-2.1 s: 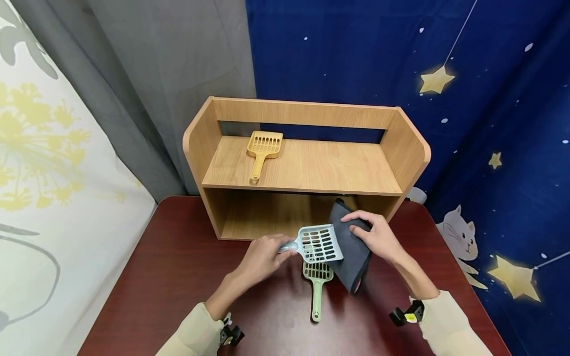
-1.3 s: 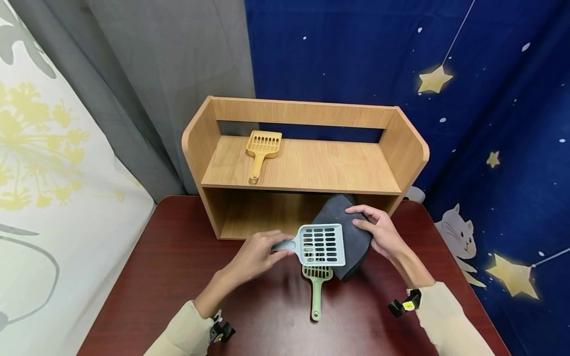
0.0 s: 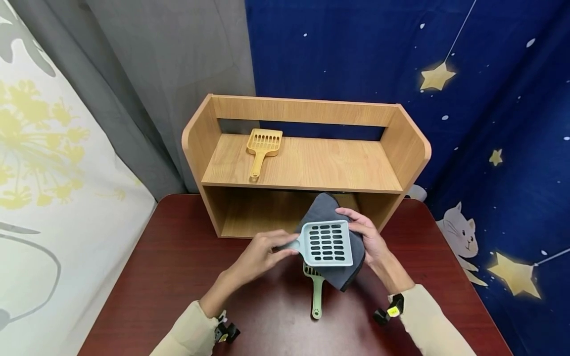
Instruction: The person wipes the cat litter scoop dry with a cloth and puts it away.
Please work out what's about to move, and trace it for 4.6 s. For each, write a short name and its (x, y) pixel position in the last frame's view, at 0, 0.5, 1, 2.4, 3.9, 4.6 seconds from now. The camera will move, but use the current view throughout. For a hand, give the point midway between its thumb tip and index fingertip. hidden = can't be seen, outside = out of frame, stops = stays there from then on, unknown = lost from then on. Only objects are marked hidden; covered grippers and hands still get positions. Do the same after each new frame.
light blue litter scoop: (321, 244) (313, 244) (304, 242) (299, 223) (296, 226) (292, 227)
dark gray cloth: (338, 237) (347, 242) (352, 244) (301, 257) (319, 246) (337, 242)
left hand: (292, 246) (287, 246) (278, 243) (278, 236) (276, 237) (271, 239)
right hand: (335, 219) (341, 221) (355, 222) (293, 254) (318, 230) (340, 225)

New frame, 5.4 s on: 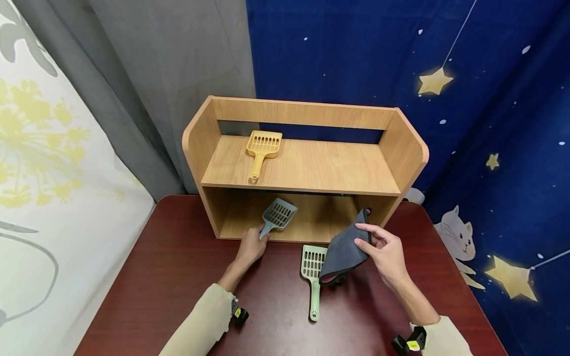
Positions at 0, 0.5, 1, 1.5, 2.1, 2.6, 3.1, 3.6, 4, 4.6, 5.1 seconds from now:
light blue litter scoop: (277, 217) (273, 211) (272, 207) stops
dark gray cloth: (346, 250) (344, 251) (342, 251) (344, 249) (350, 248) (366, 245) (374, 247) (371, 250) (371, 251) (372, 253) (366, 250)
left hand: (263, 229) (263, 227) (266, 225) (270, 220) (269, 219) (290, 241) (304, 268) (312, 272) (309, 275) (300, 279) (293, 277)
right hand: (350, 234) (349, 234) (347, 234) (348, 232) (355, 231) (368, 230) (376, 232) (371, 239) (370, 240) stops

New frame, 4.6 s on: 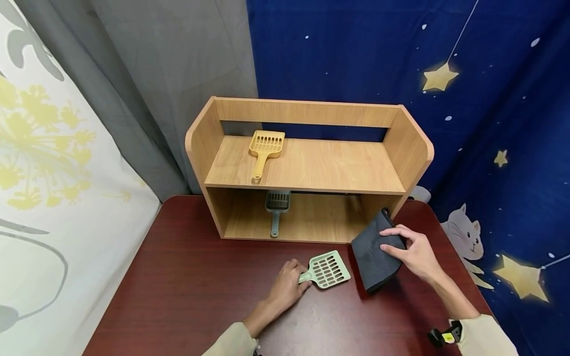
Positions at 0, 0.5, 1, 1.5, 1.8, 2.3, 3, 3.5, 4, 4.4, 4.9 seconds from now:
light green litter scoop: (323, 272) (318, 271) (318, 270) (325, 272) (328, 271) (317, 265) (323, 263) (318, 258) (309, 251) (311, 248) (304, 250)
dark gray cloth: (377, 252) (371, 250) (363, 242) (342, 244) (328, 239) (323, 237) (318, 230) (333, 233) (355, 237) (353, 243) (332, 255)
left hand: (304, 279) (297, 276) (295, 271) (302, 271) (304, 268) (294, 264) (299, 262) (294, 259) (285, 254) (287, 252) (297, 253)
right hand: (377, 241) (373, 244) (364, 237) (343, 240) (328, 237) (325, 235) (319, 228) (332, 228) (353, 225) (341, 226) (308, 239)

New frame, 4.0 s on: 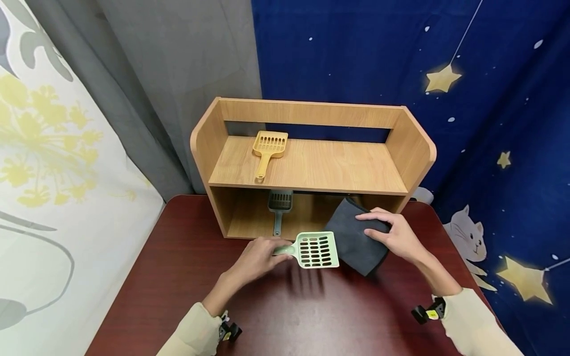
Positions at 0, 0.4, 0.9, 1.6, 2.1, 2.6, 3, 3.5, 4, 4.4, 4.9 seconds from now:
light green litter scoop: (312, 250) (313, 248) (307, 249) (313, 250) (304, 248) (314, 246) (313, 243) (316, 240) (328, 244) (322, 245) (320, 248)
dark gray cloth: (357, 237) (355, 243) (334, 255) (339, 258) (329, 253) (343, 252) (354, 241) (355, 239) (337, 242) (349, 242) (351, 242)
left hand: (288, 253) (289, 251) (300, 252) (297, 252) (298, 250) (294, 249) (289, 249) (291, 247) (301, 247) (295, 247) (294, 250)
right hand: (355, 225) (343, 226) (310, 239) (318, 237) (308, 236) (332, 233) (350, 228) (357, 222) (340, 224) (346, 223) (348, 222)

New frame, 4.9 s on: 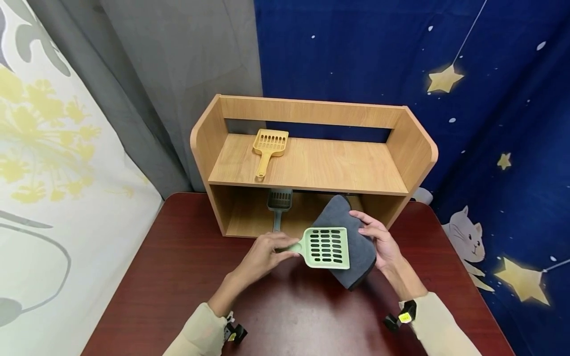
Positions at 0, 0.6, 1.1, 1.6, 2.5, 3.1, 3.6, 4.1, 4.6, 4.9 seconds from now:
light green litter scoop: (320, 248) (324, 252) (310, 247) (302, 240) (308, 226) (306, 231) (308, 224) (309, 230) (305, 223) (304, 219)
dark gray cloth: (351, 242) (334, 232) (352, 241) (352, 245) (314, 256) (332, 248) (311, 258) (334, 249) (363, 257) (384, 264)
left hand: (294, 250) (298, 252) (284, 249) (278, 244) (291, 238) (288, 241) (292, 237) (292, 239) (286, 234) (287, 230)
right hand: (349, 222) (342, 223) (357, 222) (355, 231) (309, 253) (330, 234) (307, 252) (333, 238) (364, 244) (388, 251)

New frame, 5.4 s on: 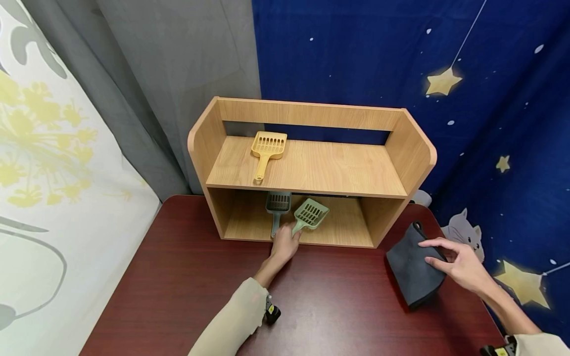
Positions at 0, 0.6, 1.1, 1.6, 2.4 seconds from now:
dark gray cloth: (415, 265) (410, 263) (401, 268) (381, 271) (372, 271)
left hand: (296, 228) (299, 228) (304, 226) (308, 228) (299, 221)
right hand: (418, 253) (408, 251) (391, 258) (363, 266) (343, 275)

